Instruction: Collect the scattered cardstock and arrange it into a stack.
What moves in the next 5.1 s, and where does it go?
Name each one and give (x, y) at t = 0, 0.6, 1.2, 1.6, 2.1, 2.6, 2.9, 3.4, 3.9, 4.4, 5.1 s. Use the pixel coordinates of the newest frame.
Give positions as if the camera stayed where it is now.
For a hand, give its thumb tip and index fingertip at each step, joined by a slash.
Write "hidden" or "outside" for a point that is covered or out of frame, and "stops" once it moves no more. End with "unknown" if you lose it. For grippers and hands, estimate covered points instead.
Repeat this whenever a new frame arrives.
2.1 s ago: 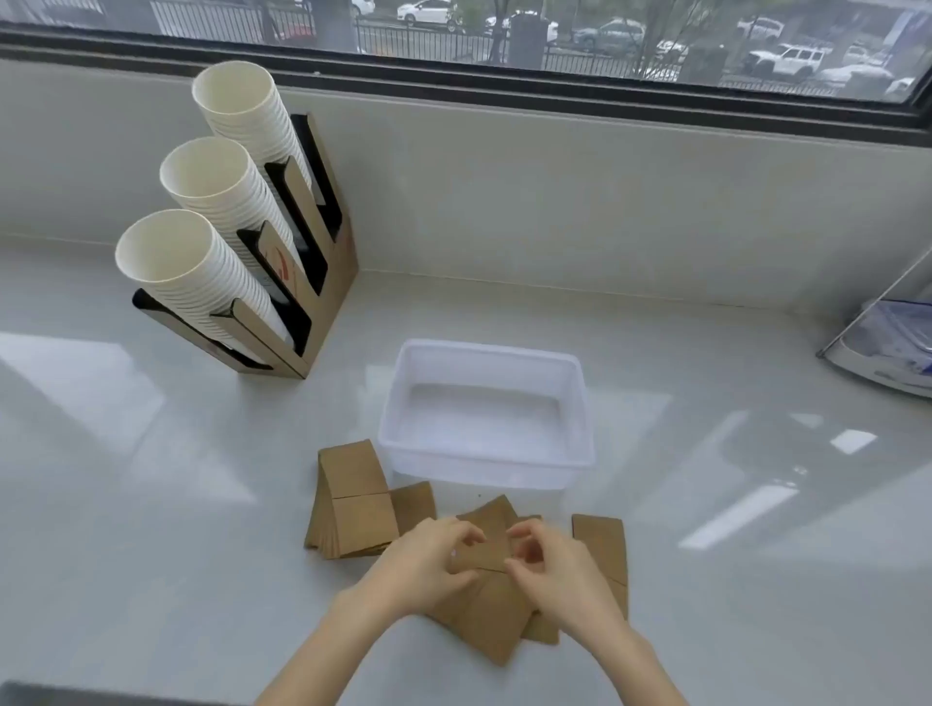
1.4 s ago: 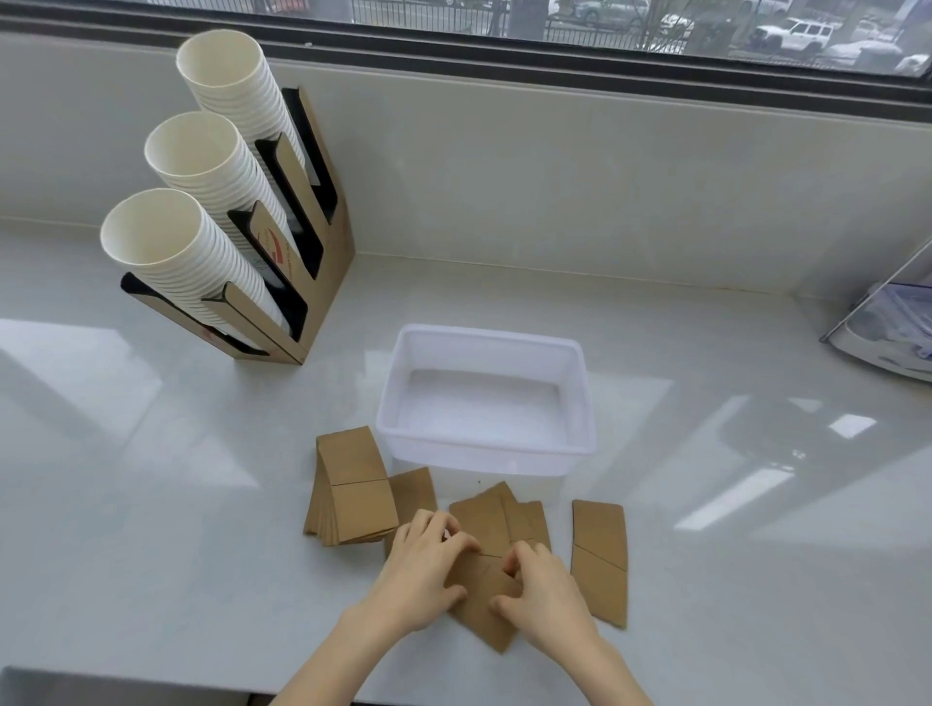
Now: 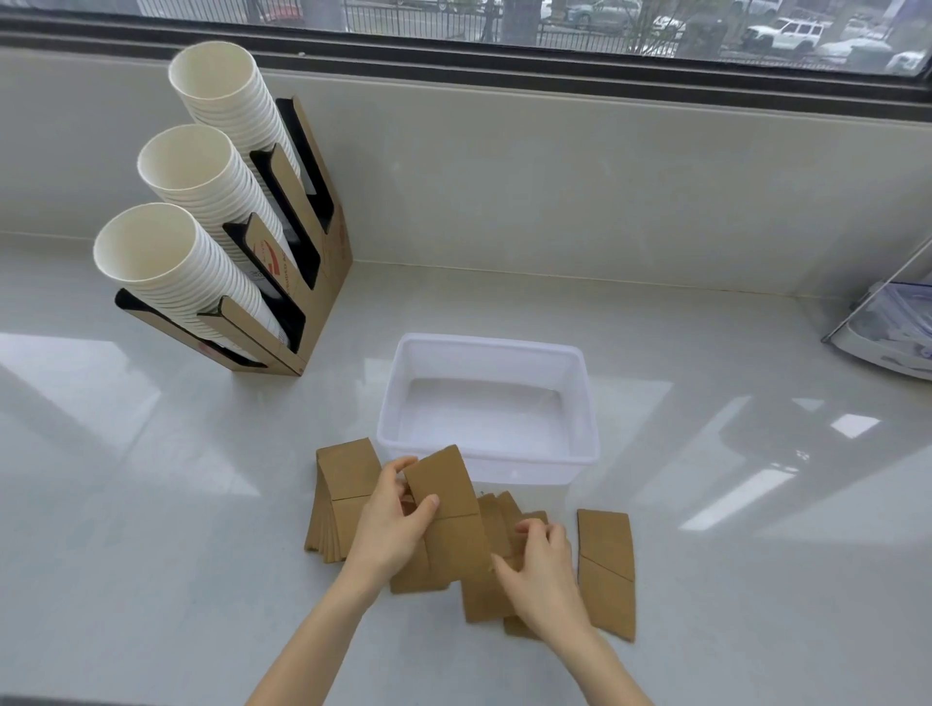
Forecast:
brown cardstock stack: (447, 514) (435, 514) (456, 533) (458, 550) (481, 550) (470, 553) (464, 550) (467, 553) (462, 553) (476, 549) (469, 546)
brown cardstock sleeve: (489, 565) (499, 548) (519, 527) (496, 541) hidden hidden hidden hidden hidden hidden hidden
brown cardstock sleeve: (511, 521) (511, 521) (511, 521) (511, 521) (511, 521) (511, 521) (516, 554) (527, 548) (504, 544) hidden hidden
left hand: (435, 489)/(425, 457) (426, 485)/(430, 470) (443, 499)/(450, 488) (444, 511)/(456, 501) (471, 535)/(474, 506) (460, 532)/(459, 506) (455, 530)/(454, 505) (456, 532)/(459, 515) (457, 532)/(463, 513) (464, 523)/(475, 513) (458, 524)/(462, 510)
right hand: (490, 546)/(511, 522) (515, 531)/(516, 528) (536, 517)/(524, 519) (513, 531)/(507, 534) (494, 541)/(503, 546) (504, 552)/(536, 526) (504, 551)/(537, 529) (545, 530)/(538, 523) (526, 530)/(515, 527) (495, 534)/(499, 529) (521, 550)/(561, 526)

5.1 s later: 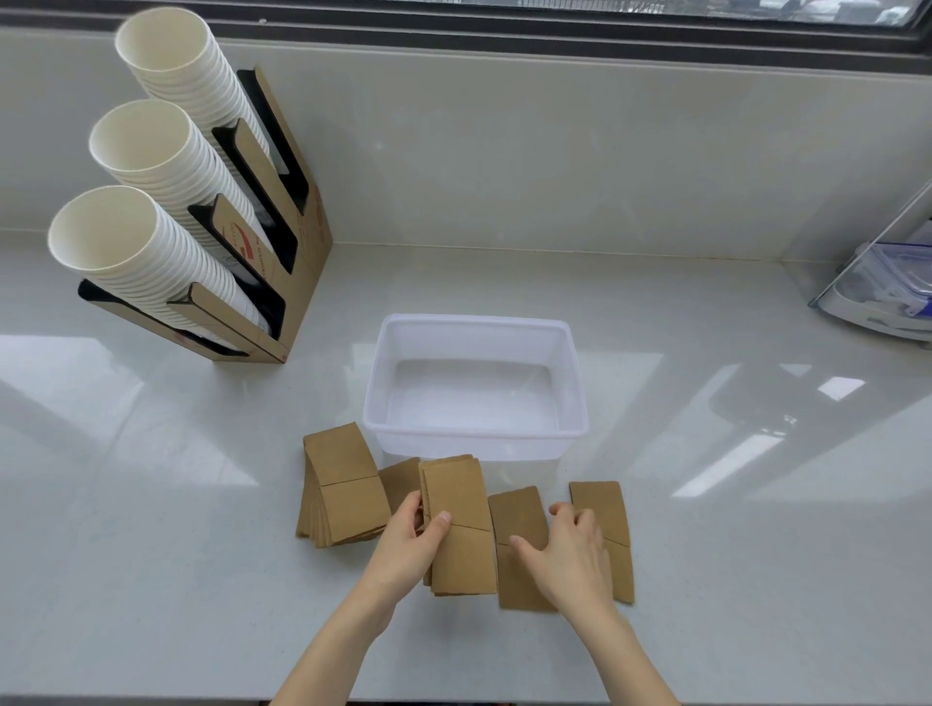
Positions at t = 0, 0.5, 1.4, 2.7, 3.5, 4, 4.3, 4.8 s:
brown cardstock stack: (459, 525) (458, 522) (480, 524) (495, 545) (485, 541) (476, 547) (479, 543) (467, 512)
brown cardstock sleeve: (523, 547) (524, 546) (495, 520) hidden hidden hidden hidden hidden
brown cardstock sleeve: (607, 539) (607, 539) (607, 539) (607, 539) (597, 529) (537, 551) (505, 551) hidden
left hand: (448, 504)/(452, 490) (449, 507)/(446, 484) (475, 512)/(472, 487) (465, 515)/(469, 505) (451, 513)/(451, 503) (454, 514)/(463, 505) (450, 508)/(464, 500) (432, 490)/(436, 476)
right hand: (514, 526)/(552, 500) (530, 529)/(549, 511) (506, 498)/(505, 489) (560, 500)/(553, 499) (604, 507)/(610, 491) (530, 500)/(519, 491) (495, 500)/(487, 479) (501, 454)/(490, 446)

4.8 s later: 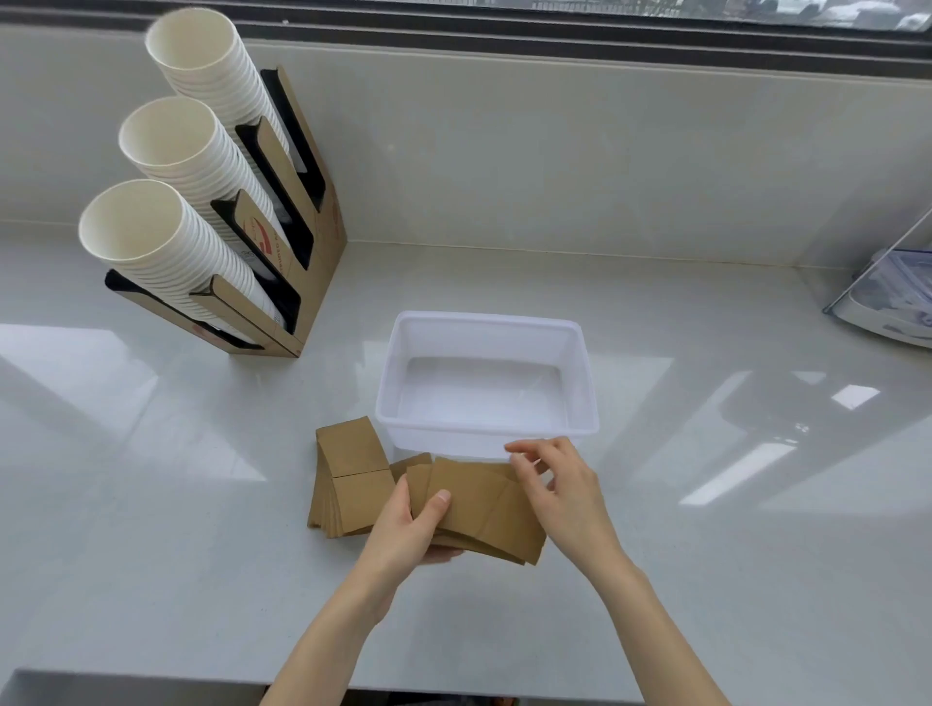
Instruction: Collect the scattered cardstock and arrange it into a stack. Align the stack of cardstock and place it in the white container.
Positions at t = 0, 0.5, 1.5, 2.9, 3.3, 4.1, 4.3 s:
brown cardstock stack: (478, 507) (392, 473) (384, 481) (444, 484) (470, 488) (501, 515) (500, 514)
brown cardstock sleeve: (409, 466) (409, 466) (429, 531) (535, 482) (486, 490) hidden hidden
left hand: (444, 483)/(448, 470) (356, 462)/(359, 445) (350, 471)/(352, 455) (404, 466)/(412, 463) (428, 451)/(447, 453) (467, 531)/(467, 491) (459, 530)/(465, 492)
right hand: (513, 450)/(501, 442) (435, 516)/(459, 486) (439, 532)/(471, 498) (571, 470)/(569, 445) (512, 475)/(517, 452) (541, 532)/(536, 496) (541, 531)/(540, 491)

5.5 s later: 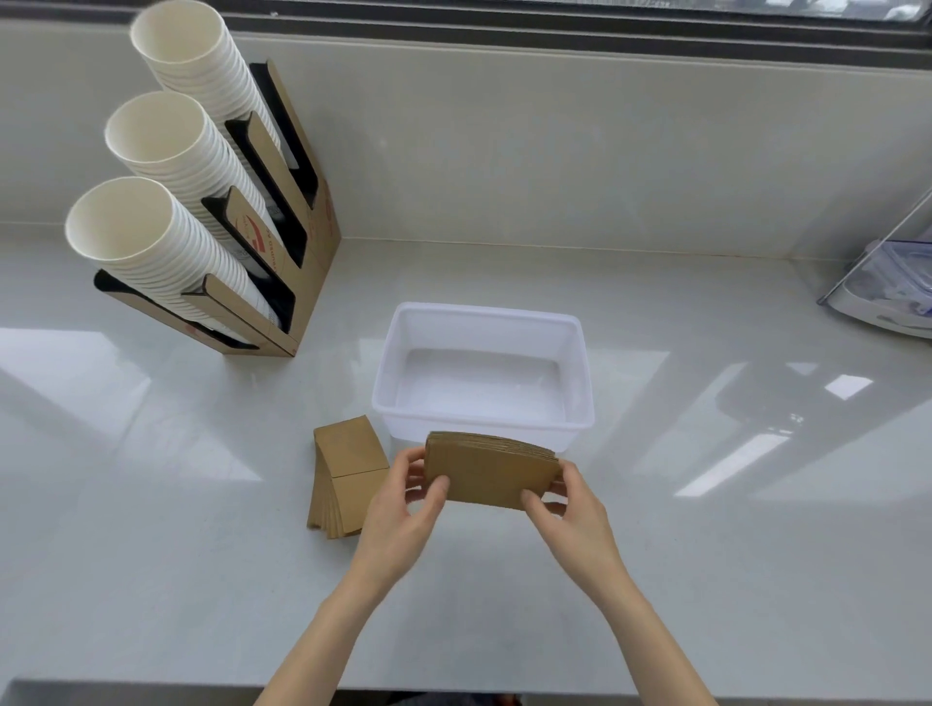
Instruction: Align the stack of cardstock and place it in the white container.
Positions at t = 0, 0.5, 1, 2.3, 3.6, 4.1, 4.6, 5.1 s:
brown cardstock stack: (492, 470) (387, 463) (354, 463) (350, 478) (339, 474) (461, 483) (474, 488) (475, 493)
left hand: (442, 470)/(440, 449) (348, 430)/(360, 416) (330, 419)/(325, 414) (345, 432)/(343, 443) (312, 439)/(320, 439) (427, 519)/(420, 460) (450, 525)/(408, 434) (446, 536)/(432, 437)
right hand: (520, 487)/(522, 461) (425, 462)/(423, 441) (376, 466)/(380, 453) (372, 493)/(357, 480) (364, 501)/(388, 468) (496, 510)/(508, 436) (502, 528)/(530, 447) (506, 527)/(525, 452)

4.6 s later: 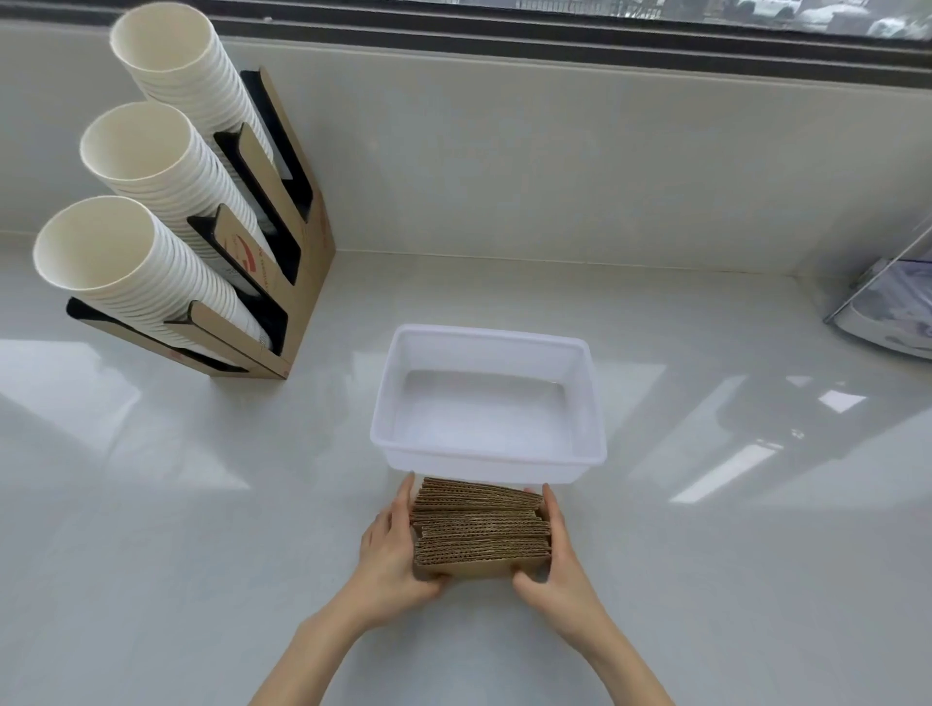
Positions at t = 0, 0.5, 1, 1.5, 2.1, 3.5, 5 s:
brown cardstock stack: (481, 528) (482, 534) (482, 525) (493, 520) (481, 467) (477, 361) (417, 422)
left hand: (456, 573)/(409, 467) (452, 584)/(434, 471) (445, 564)/(440, 476) (451, 538)/(454, 487) (442, 452)/(453, 438) (375, 329)/(382, 332) (390, 399)/(404, 392)
right hand: (511, 573)/(539, 482) (514, 570)/(533, 487) (519, 565)/(521, 491) (531, 530)/(527, 483) (518, 476)/(533, 416) (483, 354)/(471, 362) (410, 405)/(421, 430)

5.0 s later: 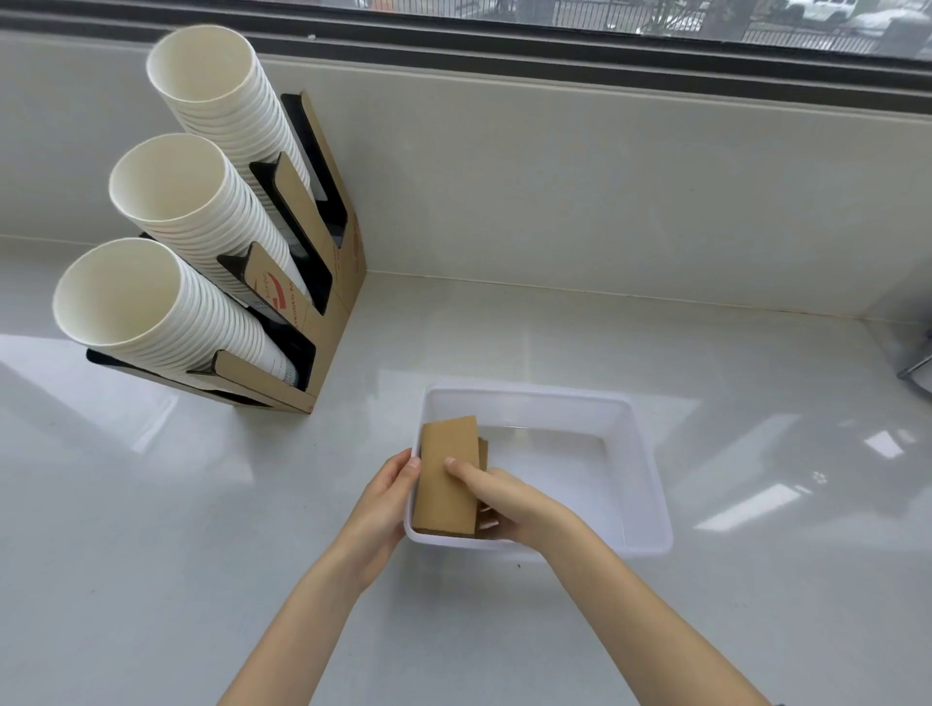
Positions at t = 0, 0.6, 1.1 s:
right hand: (441, 460)/(450, 481) (458, 445)/(474, 457) (458, 446)/(464, 459)

